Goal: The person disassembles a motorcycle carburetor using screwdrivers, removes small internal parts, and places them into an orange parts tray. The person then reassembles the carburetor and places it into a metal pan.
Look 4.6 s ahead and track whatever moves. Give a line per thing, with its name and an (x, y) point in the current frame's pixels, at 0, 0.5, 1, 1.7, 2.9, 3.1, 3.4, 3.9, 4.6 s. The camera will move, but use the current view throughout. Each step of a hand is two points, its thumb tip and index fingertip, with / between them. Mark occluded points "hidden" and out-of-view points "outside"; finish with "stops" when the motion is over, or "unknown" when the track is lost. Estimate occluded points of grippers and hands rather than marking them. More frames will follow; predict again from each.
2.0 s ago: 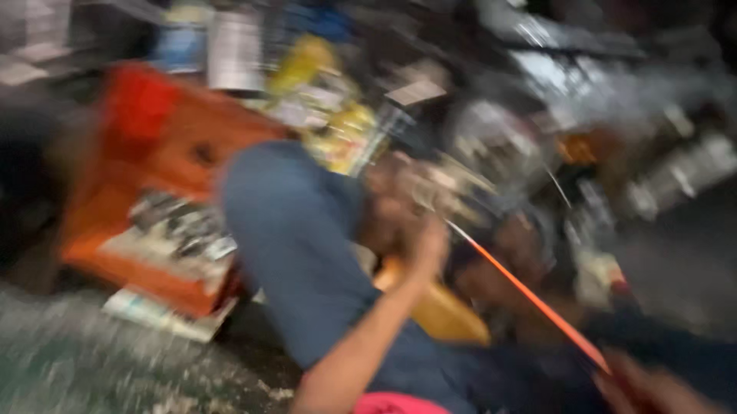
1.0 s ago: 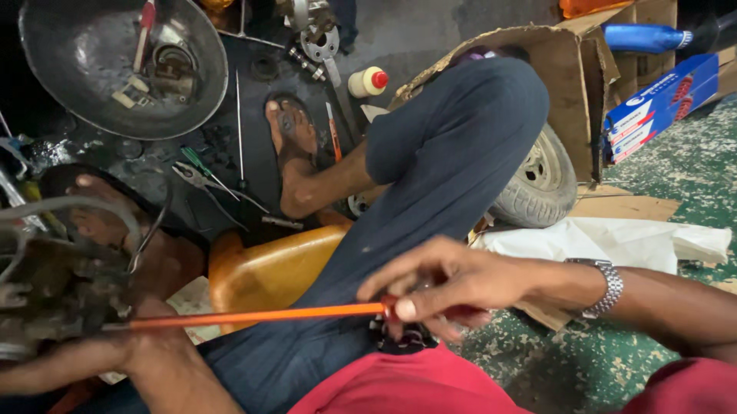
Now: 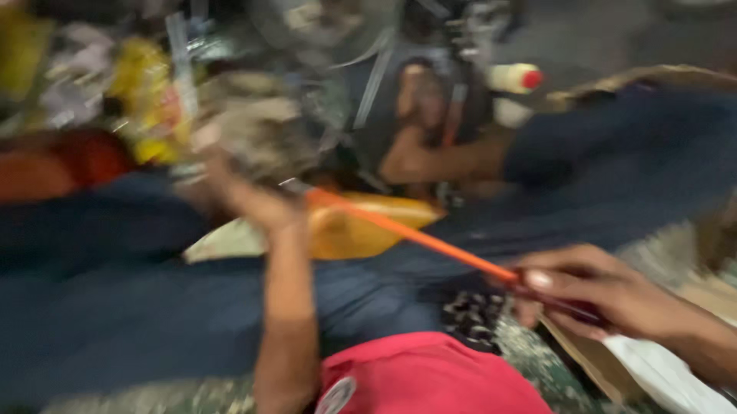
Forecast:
grey metal carburetor with hose: (253, 132) (283, 118) (285, 114) (298, 107) (357, 113) stops
long orange screwdriver with red handle: (449, 251) (472, 219) (476, 211) (498, 214) (478, 232) stops
left hand: (201, 146)/(203, 115) (228, 129)/(230, 98) (242, 127)/(242, 98) (252, 122)/(254, 94) (352, 102)/(349, 82) (352, 102)/(347, 82) (355, 104)/(351, 82) (351, 103)/(346, 81) (354, 104)/(344, 84)
right hand: (527, 274)/(510, 293) (554, 251)/(538, 229) (570, 265)/(558, 229) (593, 256)/(579, 220) (497, 263)/(489, 260) (490, 264)/(487, 259) (490, 265)/(493, 259) (489, 267)/(489, 256) (500, 266)/(500, 253)

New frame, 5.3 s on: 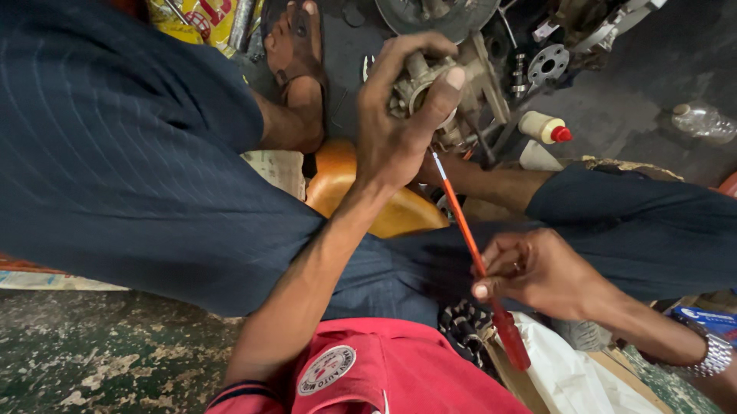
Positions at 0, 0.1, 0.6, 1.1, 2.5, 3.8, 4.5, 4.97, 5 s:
long orange screwdriver with red handle: (474, 251) (475, 251) (471, 252) (473, 248) (498, 240) (487, 248) (488, 242) (494, 235) (495, 235)
right hand: (476, 290)/(480, 282) (477, 288)/(474, 281) (479, 286)/(462, 277) (477, 287)/(480, 278) (502, 274)/(477, 257) (481, 288)/(478, 282) (498, 277)/(492, 274) (501, 279)/(509, 269) (500, 280)/(511, 268)

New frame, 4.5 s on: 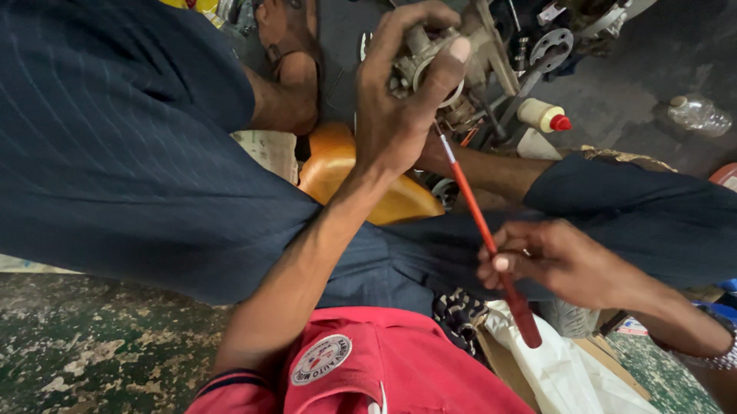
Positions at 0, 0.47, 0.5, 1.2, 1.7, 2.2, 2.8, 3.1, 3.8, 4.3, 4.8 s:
grey metal carburetor with hose: (450, 68) (449, 65) (449, 65) (444, 57) (420, 43) (416, 31) (442, 65) (431, 73) (416, 75) (392, 69) (393, 69)
long orange screwdriver with red handle: (484, 230) (489, 223) (491, 224) (504, 219) (525, 151) (536, 78) (437, 131) (431, 151) (526, 93) (571, 101) (586, 94)
small brass needle screw: hidden hidden hidden hidden hidden hidden hidden (450, 99) (453, 99) (477, 93) (513, 73)
left hand: (460, 62)/(446, 33) (456, 59)/(444, 33) (455, 59)/(444, 34) (443, 47)/(429, 22) (394, 22)/(390, 7) (396, 36)/(374, 2) (448, 70)/(413, 33) (445, 69)/(417, 51) (423, 61)/(393, 27) (358, 44)/(338, 22) (330, 54)/(350, 28)
right hand: (492, 266)/(487, 263) (495, 267)/(503, 257) (494, 269)/(505, 256) (505, 258)/(516, 252) (537, 203)/(534, 198) (489, 130)/(509, 122) (458, 113)/(474, 95) (464, 110)/(477, 99) (475, 106)/(483, 106) (492, 100)/(509, 103) (524, 87)/(535, 97)

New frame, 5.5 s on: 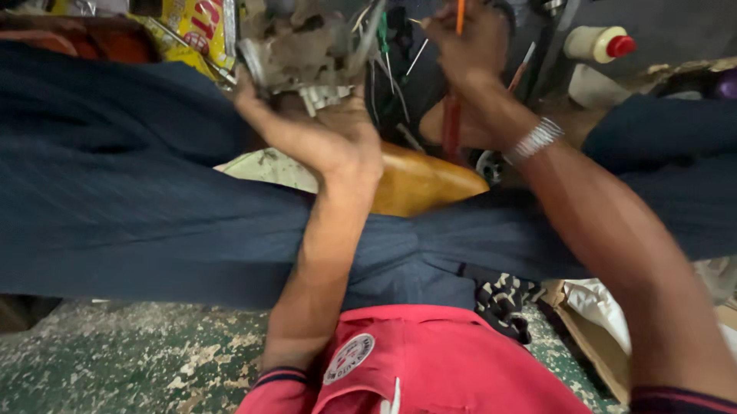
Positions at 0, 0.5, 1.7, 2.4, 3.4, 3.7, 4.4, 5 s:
grey metal carburetor with hose: (302, 55) (341, 51) (463, 21) (519, 28) outside outside outside (655, 10)
long orange screwdriver with red handle: (461, 23) (446, 56) (360, 70) stops
tiny metal coil spring: hidden hidden hidden hidden (458, 75) (454, 26) hidden hidden
left hand: (243, 89)/(258, 41) (272, 68)/(304, 44) (402, 46)/outside (355, 25)/outside (359, 11)/outside (351, 13)/outside outside outside
right hand: (426, 17)/(443, 20) outside outside (555, 100)/outside outside (711, 54)/outside outside/(734, 16) (721, 80)/(729, 12)

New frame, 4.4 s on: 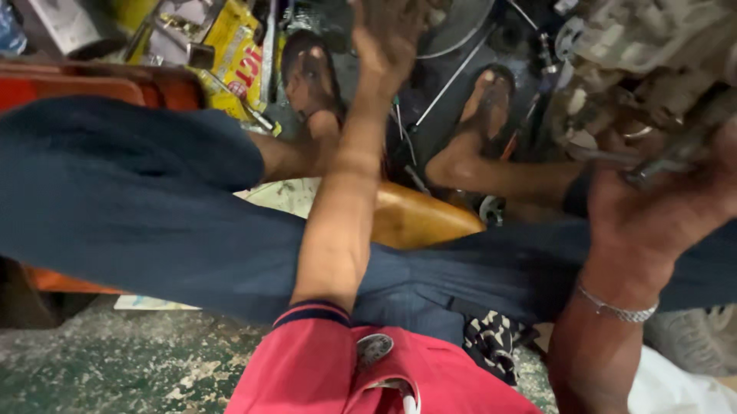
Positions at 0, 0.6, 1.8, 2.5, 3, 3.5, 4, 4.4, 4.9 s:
grey metal carburetor with hose: (645, 75) (620, 86) (498, 120) (553, 154) (579, 157) (566, 152) (646, 105) (576, 96) (507, 130)
left hand: outside (364, 57)/(331, 43) (454, 70)/(479, 65) (435, 36)/(551, 31) (460, 44)/(593, 38) (512, 47)/(572, 16) (497, 59)/(556, 7) (508, 72)/(553, 40) (468, 83)/(487, 63)
right hand: (728, 148)/(703, 92) (678, 147)/(687, 90) (589, 120)/(504, 87) (522, 217)/(642, 157) (526, 213)/(650, 164) (521, 215)/(648, 158) (717, 156)/(679, 96) (676, 106)/(608, 86) (601, 78)/(552, 83)

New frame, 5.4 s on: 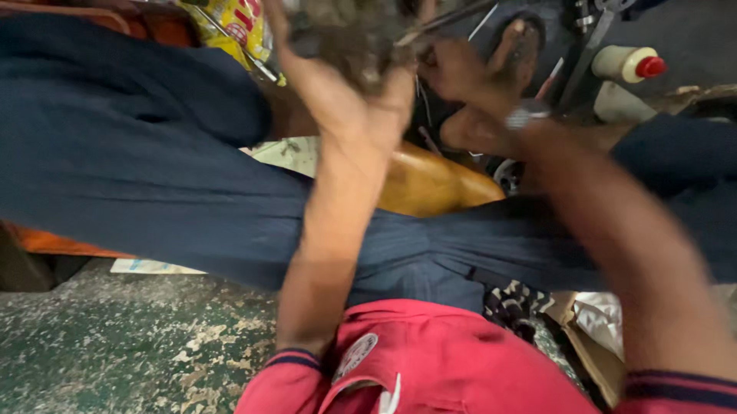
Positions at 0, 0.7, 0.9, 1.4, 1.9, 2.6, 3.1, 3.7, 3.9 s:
grey metal carburetor with hose: (351, 34) (409, 81) (413, 83) (413, 88) (423, 88) (430, 83) (453, 82) (434, 79) (440, 82)
short green-handled screwdriver: (455, 32) (519, 13) (664, 18) (488, 173) (460, 167) (474, 160) (485, 171) (463, 157) (481, 168)
left hand: (283, 15)/outside (350, 77)/(398, 55) (353, 76)/(404, 54) (356, 81)/(396, 61) (362, 78)/(409, 68) (410, 65)/(400, 62) (454, 66)/(435, 51) (429, 71)/(415, 60) (433, 70)/(419, 62)
right hand: (413, 72)/(423, 57) (500, 51)/(504, 10) (643, 76)/(628, 45) (488, 176)/(519, 182) (451, 163)/(471, 178) (468, 165)/(480, 144) (470, 161)/(473, 150) (463, 152)/(456, 144) (461, 155)/(462, 147)

